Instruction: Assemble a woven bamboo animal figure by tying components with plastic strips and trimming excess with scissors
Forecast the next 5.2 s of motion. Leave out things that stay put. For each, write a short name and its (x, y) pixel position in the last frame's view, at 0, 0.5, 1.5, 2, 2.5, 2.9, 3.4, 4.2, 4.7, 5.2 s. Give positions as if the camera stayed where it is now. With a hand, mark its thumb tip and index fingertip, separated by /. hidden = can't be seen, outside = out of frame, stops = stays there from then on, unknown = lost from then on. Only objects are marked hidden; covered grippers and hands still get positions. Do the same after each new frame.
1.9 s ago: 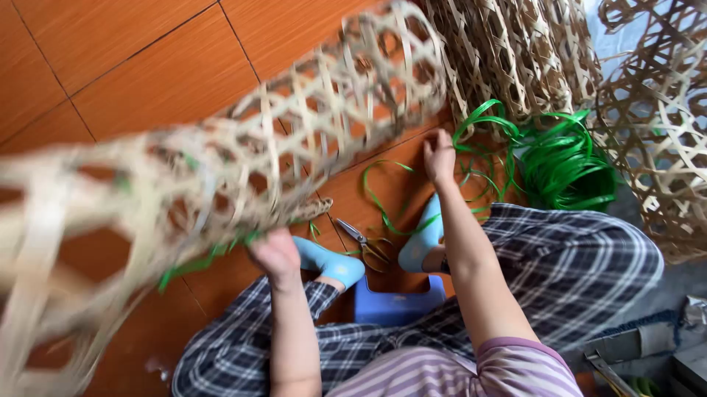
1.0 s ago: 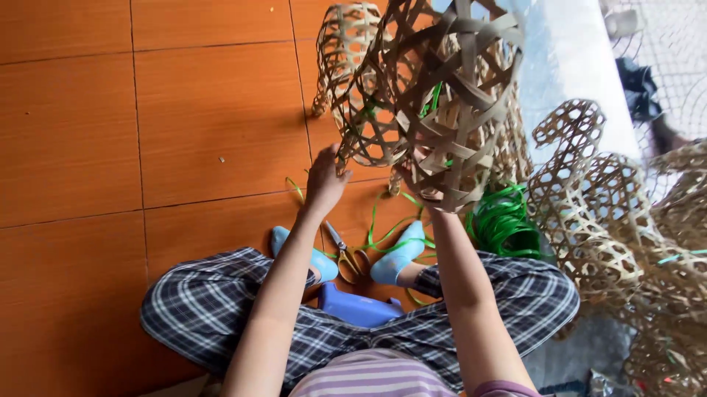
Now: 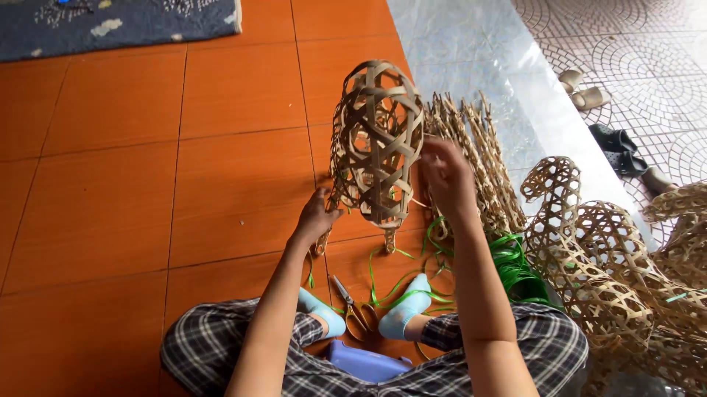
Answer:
woven bamboo horse with green ties: (370, 149) (372, 152) (372, 162) (375, 176) (341, 153) (321, 149) stops
long green plastic strip: (387, 292) (387, 292) (387, 292) (387, 292) (387, 292) (387, 292) (362, 259) (357, 221) (356, 230) (359, 226)
left hand: (343, 212)/(329, 191) (343, 204)/(342, 198) (329, 216)/(330, 203) (326, 221)/(325, 201) (344, 214)/(339, 205) (343, 212)/(335, 199) (313, 232)/(311, 226) (327, 217)/(329, 217) (355, 228)/(355, 218) (331, 199)/(331, 185)
right hand: (422, 158)/(420, 143) (379, 92)/(389, 95) (385, 208)/(383, 183) (397, 223)/(395, 216) (373, 234)/(385, 202) (318, 284)/(313, 276) (319, 281)/(317, 278) (379, 241)/(381, 243) (356, 236)/(355, 233) (363, 209)/(365, 213)

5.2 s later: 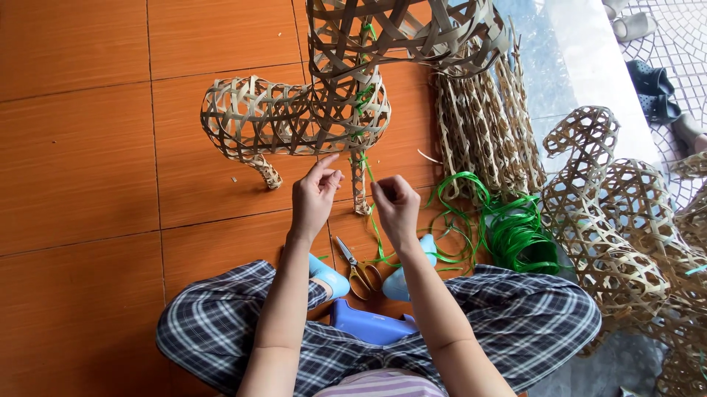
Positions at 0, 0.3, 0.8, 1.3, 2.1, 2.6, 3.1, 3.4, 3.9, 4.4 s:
woven bamboo horse with green ties: (326, 105) (326, 105) (329, 106) (329, 123) (328, 115) stops
long green plastic strip: (373, 215) (378, 217) (374, 221) (363, 224) (372, 215) (370, 228) (341, 234) (333, 240) (339, 247) (371, 245)
left hand: (336, 173)/(336, 155) (341, 169)/(336, 145) (342, 150)/(349, 136) (340, 165)/(346, 157) (323, 168)/(328, 171) (362, 172)/(361, 172) (358, 176)/(357, 173) (353, 179)/(355, 181) (347, 167)/(349, 170) (344, 170)/(341, 173)
right hand: (373, 183)/(375, 188) (371, 177)/(371, 181) (361, 156)/(370, 142) (362, 171)/(355, 171) (358, 167)/(360, 147) (368, 185)/(374, 161) (359, 171)/(355, 170) (355, 176)/(357, 178) (354, 165)/(348, 162) (363, 167)/(365, 169)

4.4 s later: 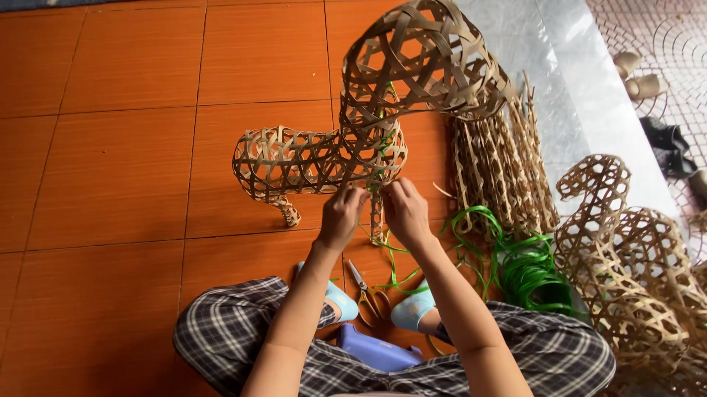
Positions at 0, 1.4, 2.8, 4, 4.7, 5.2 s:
woven bamboo horse with green ties: (351, 146) (351, 150) (354, 146) (360, 136) (353, 127) (363, 133)
gold-handled scissors: (366, 292) (366, 292) (366, 292) (362, 284) (375, 260) (384, 216)
long green plastic strip: (390, 254) (403, 242) (401, 244) (401, 228) (378, 243) (378, 243)
left hand: (365, 193)/(363, 195) (387, 186)/(387, 187) (372, 189)/(370, 184) (383, 183)/(381, 185) (358, 182)/(358, 194) (364, 191)/(366, 202)
right hand: (384, 190)/(386, 192) (391, 191)/(392, 190) (384, 192)/(377, 188) (363, 285)/(367, 279) (367, 278)/(364, 263) (383, 224)/(374, 226)

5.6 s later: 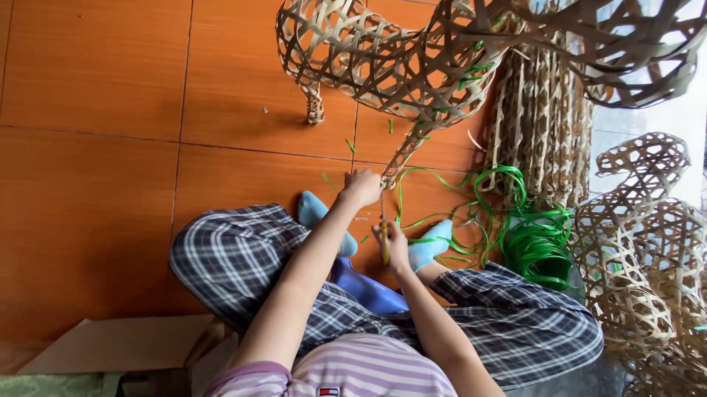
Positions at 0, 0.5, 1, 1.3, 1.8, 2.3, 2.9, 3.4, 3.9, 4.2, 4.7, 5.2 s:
woven bamboo horse with green ties: (420, 64) (424, 60) (477, 89) (481, 84) (474, 79) (475, 76) (469, 80) (469, 80) (469, 80) (469, 80) (469, 80) (473, 68)
gold-handled scissors: (383, 226) (376, 225) (382, 215) (382, 215) (382, 215) (377, 215) (389, 192) (392, 191) (405, 203) (401, 206) (434, 214) (422, 197)
left hand: (384, 181)/(381, 181) (421, 145)/(412, 128) (380, 137)/(379, 114) (375, 130)/(368, 109) (373, 137)/(364, 106) (347, 164)/(339, 161) (331, 205)/(316, 196) (331, 202)/(313, 190) (328, 202)/(312, 190) (327, 196)/(313, 188) (370, 151)/(372, 150) (393, 149)/(394, 151)
right hand: (373, 226)/(379, 223) (371, 221)/(371, 220) (479, 177)/(455, 144) (432, 173)/(430, 148) (402, 176)/(413, 165) (384, 232)/(383, 211) (369, 188)/(373, 186) (371, 188)/(371, 187) (412, 195)/(372, 194) (398, 195)/(373, 197) (417, 225)/(418, 207) (411, 211)/(419, 188)

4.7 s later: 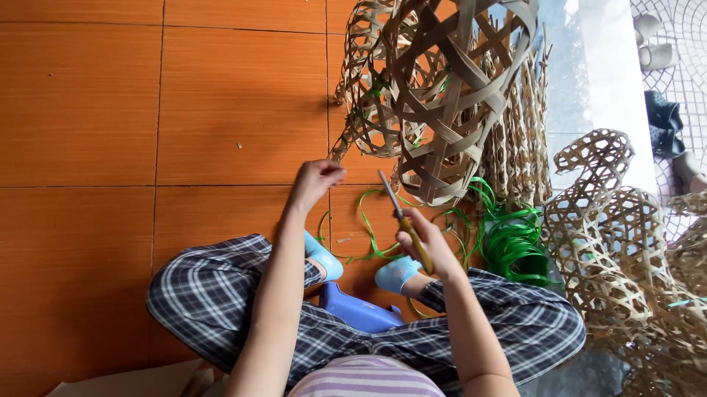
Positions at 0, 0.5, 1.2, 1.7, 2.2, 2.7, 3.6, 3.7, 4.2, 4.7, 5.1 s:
woven bamboo horse with green ties: (414, 94) (420, 89) (414, 99) (414, 99) (414, 103) (410, 104) (398, 100) (397, 97) (387, 72) (156, 66) outside
gold-handled scissors: (403, 221) (394, 205) (382, 236) (404, 230) (409, 228) (407, 227) (346, 227) (346, 233) (345, 229) stops
left hand: (343, 173)/(345, 171) (363, 167)/(364, 170) (343, 182)/(342, 180) (367, 188)/(367, 188) (369, 187)/(369, 188) (371, 186)/(370, 186) (370, 179)/(373, 168) (383, 172)/(381, 155) (383, 134)/(373, 126) (130, 127)/(145, 123) outside
right hand: (394, 236)/(393, 219) (387, 223)/(392, 201) (389, 261)/(369, 237) (412, 258)/(389, 236) (412, 254)/(397, 229) (406, 252)/(397, 225) (340, 252)/(346, 230) (339, 251)/(343, 239) (394, 232)/(396, 231) (399, 234)/(398, 233) (400, 238)/(400, 237)

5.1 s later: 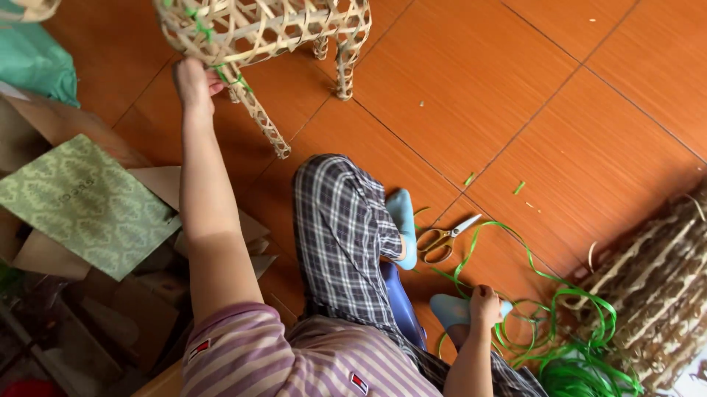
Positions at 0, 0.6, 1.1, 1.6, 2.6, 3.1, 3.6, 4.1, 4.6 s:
woven bamboo horse with green ties: (254, 24) (220, 28) (276, 27) stops
woven bamboo horse without front legs: hidden hidden hidden outside outside (685, 312) outside outside outside
left hand: (200, 63)/(218, 59) (178, 74)/(194, 76) (416, 144)/(427, 140) (443, 232)/(441, 212) (563, 200)/(566, 165) (501, 167)/(539, 140) (594, 200)/(632, 139) (569, 205)/(598, 147) (575, 278)/(643, 239)
right hand: (479, 287)/(479, 286) (476, 284)/(473, 284) (491, 283)/(492, 283) outside (655, 396)/outside (575, 288)/(589, 249) (597, 273)/(619, 260) (567, 254)/(609, 262) (575, 269)/(599, 288)

